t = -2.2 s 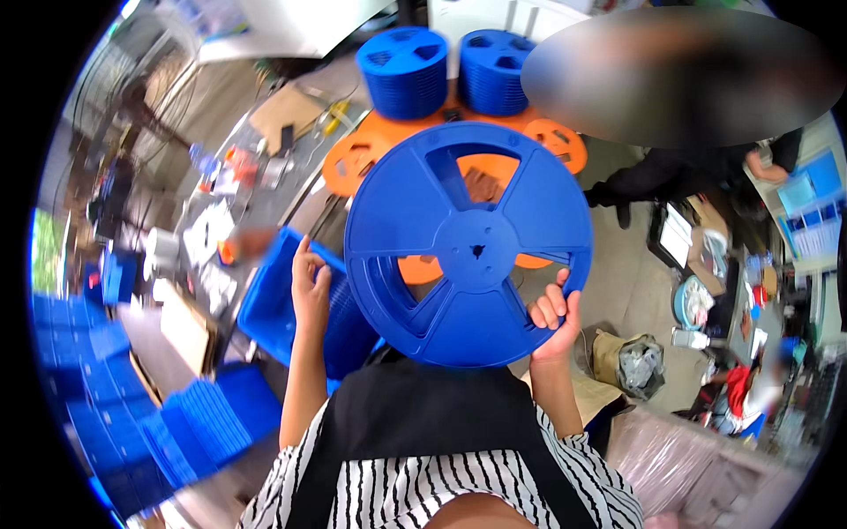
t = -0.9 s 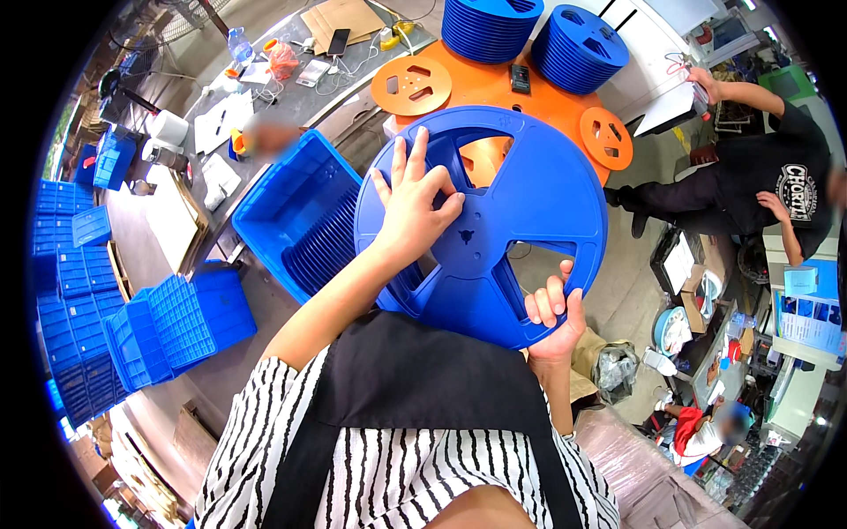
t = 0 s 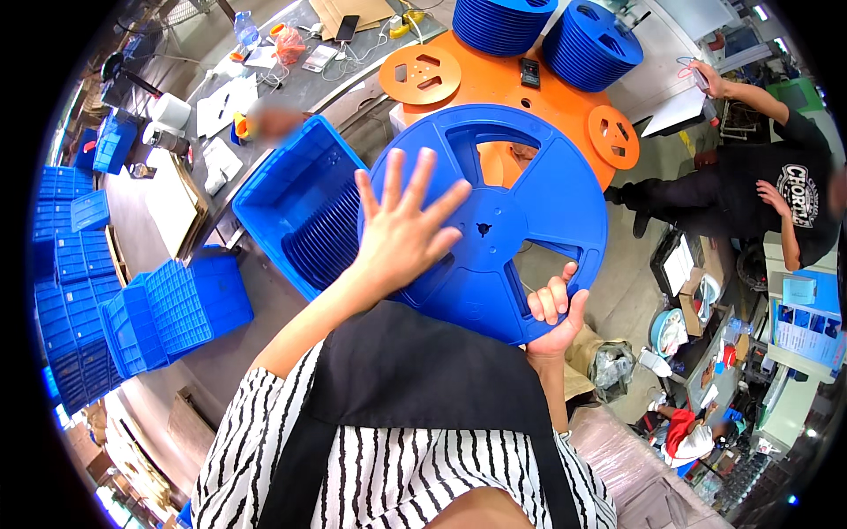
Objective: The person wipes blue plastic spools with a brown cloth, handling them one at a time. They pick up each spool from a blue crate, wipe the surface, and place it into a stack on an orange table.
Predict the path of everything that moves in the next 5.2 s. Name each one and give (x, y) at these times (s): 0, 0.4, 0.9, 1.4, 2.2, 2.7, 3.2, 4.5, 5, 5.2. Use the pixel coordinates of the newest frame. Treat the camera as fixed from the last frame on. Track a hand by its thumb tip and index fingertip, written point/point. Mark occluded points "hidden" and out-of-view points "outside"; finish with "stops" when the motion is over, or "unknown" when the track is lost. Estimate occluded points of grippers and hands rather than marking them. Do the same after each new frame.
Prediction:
small bunch of blue spools: (483, 227) (482, 227) (478, 232) (482, 224) (531, 254) (396, 235) (338, 220) (316, 201) (346, 214) (352, 205)
left hand: (453, 230)/(463, 189) (427, 255)/(435, 215) (436, 240)/(445, 205) (462, 252)/(466, 198) (382, 201)/(374, 183) (358, 316)/(354, 319) (316, 258)/(300, 266) (302, 256)/(282, 248) (311, 248)/(292, 245) (322, 258)/(301, 256)
right hand: (590, 292)/(570, 263) (590, 290)/(568, 264) (591, 286)/(566, 265) (586, 289)/(559, 271) (575, 253)/(567, 263) (430, 226)/(429, 227) (364, 222)/(375, 217) (334, 194)/(347, 190) (372, 213)/(383, 214) (378, 209)/(391, 210)

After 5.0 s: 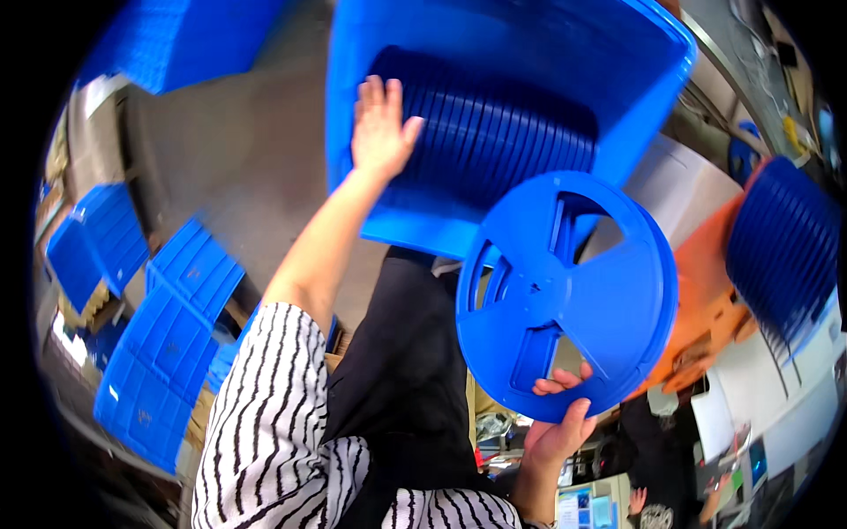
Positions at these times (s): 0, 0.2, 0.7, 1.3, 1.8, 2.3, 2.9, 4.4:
small bunch of blue spools: (562, 294) (587, 309) (683, 191) (654, 169) (655, 153) (615, 107) stops
thick stack of blue spools: (798, 258) (798, 258) (798, 258) (798, 258) (798, 258) (798, 258) (798, 258) (759, 336)
left hand: (413, 123)/(389, 86) (409, 147)/(385, 111) (441, 215)/(444, 173) (528, 210)/(560, 193) (522, 207)/(560, 192) (403, 249)/(424, 223) (373, 270)/(374, 251) (368, 262)/(370, 247)
right hand: (591, 397)/(586, 363) (600, 411)/(594, 374) (701, 304)/(697, 257) (669, 237)/(665, 210) (666, 210)/(663, 191) (609, 252)/(616, 238) (542, 353)/(552, 331) (726, 409)/(740, 380)

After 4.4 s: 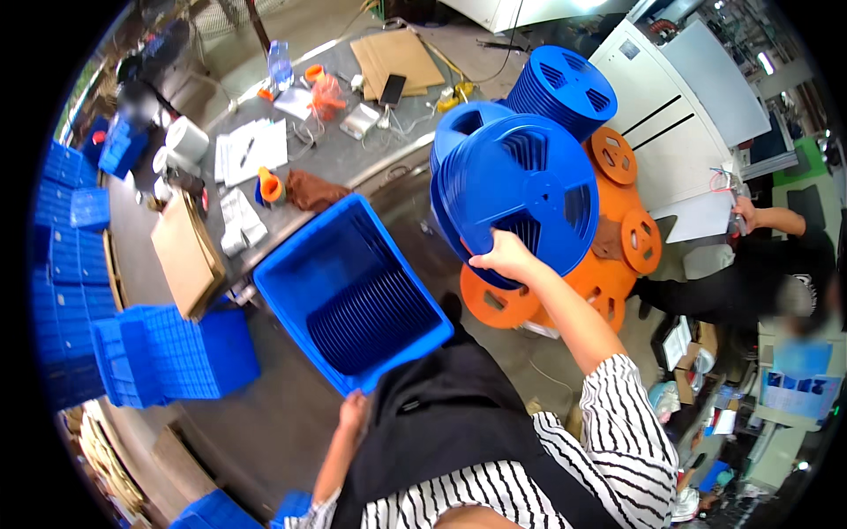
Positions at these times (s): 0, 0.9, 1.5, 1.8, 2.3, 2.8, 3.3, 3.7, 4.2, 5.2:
thick stack of blue spools: (519, 196) (512, 348) (632, 349) (644, 349) (646, 351) (571, 380) (539, 386) (541, 391) (560, 392) (548, 397)
brown cloth: (607, 238) (607, 238) (607, 238) (607, 238) (601, 265) (568, 354) (521, 366) (539, 367) (436, 395) (373, 440)
blue plastic spool: (532, 196) (504, 355) (628, 345) (631, 357) (637, 353) (570, 378) (529, 394) (532, 401) (557, 398) (411, 323)
left hand: (364, 399)/(364, 395) (362, 353)/(359, 342) (515, 287)/(517, 277) (582, 256)/(584, 255) (584, 261)/(587, 260) (555, 375)/(553, 375) (525, 396)/(531, 382) (530, 395)/(544, 374) (450, 413)/(460, 386) (358, 398)/(362, 380)
right hand: (473, 261)/(477, 242) (601, 419)/(585, 412) (652, 393)/(642, 383) (651, 409)/(640, 404) (657, 408)/(645, 402) (608, 431)/(596, 412) (585, 461)/(574, 439) (589, 466)/(578, 444) (633, 456)/(621, 442) (601, 419)/(586, 406)

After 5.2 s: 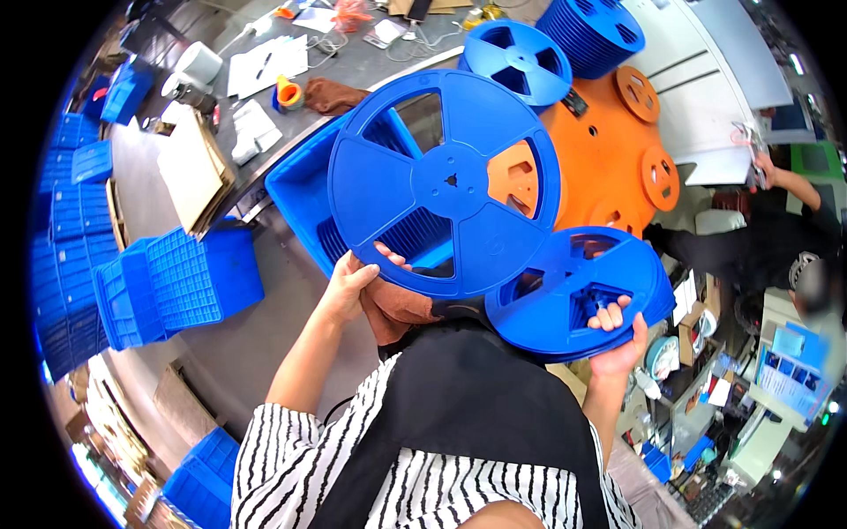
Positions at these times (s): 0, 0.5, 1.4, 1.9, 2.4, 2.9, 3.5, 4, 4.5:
thick stack of blue spools: (580, 294) (564, 286) (589, 309) (598, 294) (557, 254) (557, 268) (567, 273) (584, 292) (561, 285)
brown cloth: (397, 307) (366, 301) (396, 208) (408, 217) (426, 182) (491, 224) (488, 258) (414, 265) (369, 266)
blue plastic spool: (446, 184) (396, 196) (380, 161) (388, 157) hidden hidden hidden hidden hidden
blue plastic spool: (577, 287) (560, 280) (587, 298) (595, 283) (554, 250) (551, 265) (565, 268) (461, 202) (398, 208)
blue plastic spool: hidden hidden hidden hidden hidden hidden hidden (577, 284) (556, 276)
left hand: (380, 268)/(385, 250) (356, 267)/(358, 251) (384, 186)/(382, 181) (392, 205)/(383, 201) (414, 188)/(416, 167) (516, 287)/(535, 244) (475, 299)/(500, 279) (384, 259)/(393, 246) (347, 266)/(355, 254)
right hand: (640, 315)/(624, 298) (632, 315)/(618, 296) (642, 354)/(633, 335) (652, 351)/(645, 335) (648, 328)/(633, 317) (634, 339)/(617, 326) (657, 295)/(640, 283) (630, 289)/(610, 271) (621, 298)/(602, 278)

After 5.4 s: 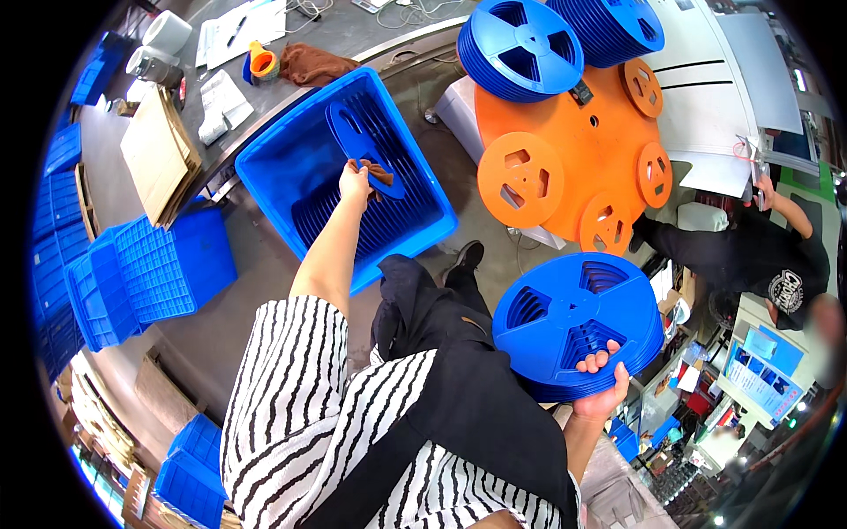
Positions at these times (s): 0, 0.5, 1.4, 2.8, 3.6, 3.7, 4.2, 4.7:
thick stack of blue spools: (578, 325) (590, 306) (582, 302) (598, 308) (574, 301) (575, 299) (574, 303) (585, 294)
brown cloth: (376, 176) (371, 206) (539, 224) (460, 285) (369, 264) (361, 256) (367, 189) (381, 212)
blue plastic spool: (576, 316) (587, 299) (581, 305) (519, 217) (385, 202) (358, 208) (355, 151) (369, 138)
blue plastic spool: hidden hidden hidden (591, 301) (570, 293) (571, 292) (571, 295) (580, 288)
left hand: (366, 166)/(366, 162) (347, 201)/(351, 199) (558, 293)/(580, 268) (436, 284)/(439, 263) (349, 254)/(352, 237) (344, 242)/(348, 233) (359, 176)/(354, 167) (367, 202)/(364, 191)
right hand: (622, 364)/(613, 341) (641, 359)/(632, 336) (640, 396)/(626, 381) (645, 311)/(623, 289) (626, 323)/(615, 308) (626, 325)/(616, 310) (621, 335)/(613, 320) (643, 342)/(626, 335)

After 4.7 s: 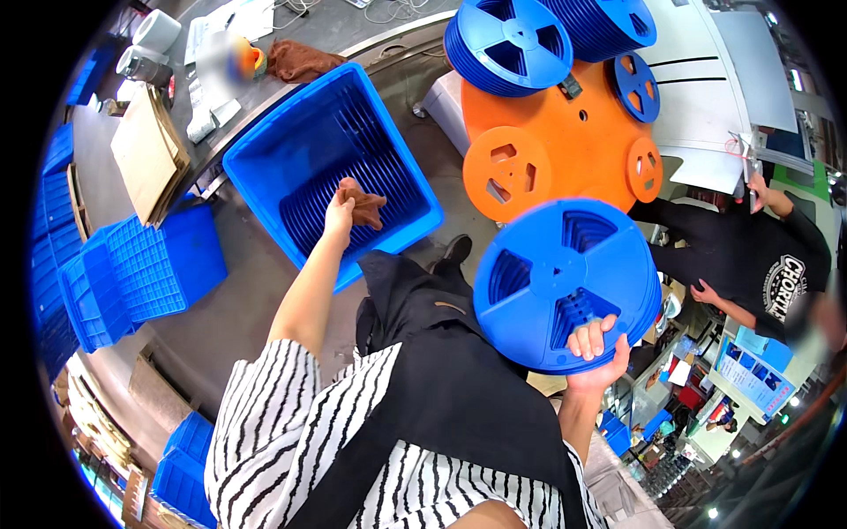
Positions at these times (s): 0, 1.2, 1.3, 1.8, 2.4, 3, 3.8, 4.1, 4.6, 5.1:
thick stack of blue spools: (566, 286) (547, 301) (560, 298) (591, 312) (572, 308) (561, 305) (568, 313) (578, 307) (533, 276) (597, 330)
brown cloth: (365, 206) (468, 225) (458, 254) (458, 294) (395, 281) (370, 284) (356, 192) (365, 200) (517, 186) (553, 231)
blue plastic spool: (561, 280) (549, 302) (563, 299) (526, 242) (455, 188) (424, 200) (346, 152) (348, 142) hidden hidden
left hand: (350, 196)/(348, 185) (453, 275)/(475, 252) (435, 309)/(471, 289) (436, 309)/(446, 285) (365, 267)/(369, 233) (352, 259)/(355, 237) (353, 173)/(355, 166) (359, 192)/(357, 181) (519, 267)/(548, 227) (514, 279)/(550, 254)
right hand: (626, 334)/(608, 327) (630, 361)/(611, 354) (643, 353)/(626, 348) (653, 315)/(619, 286) (623, 323)/(608, 313) (616, 327)/(602, 319) (610, 349)/(600, 338) (618, 354)/(608, 343) (621, 359)/(601, 353) (604, 364)/(589, 362)

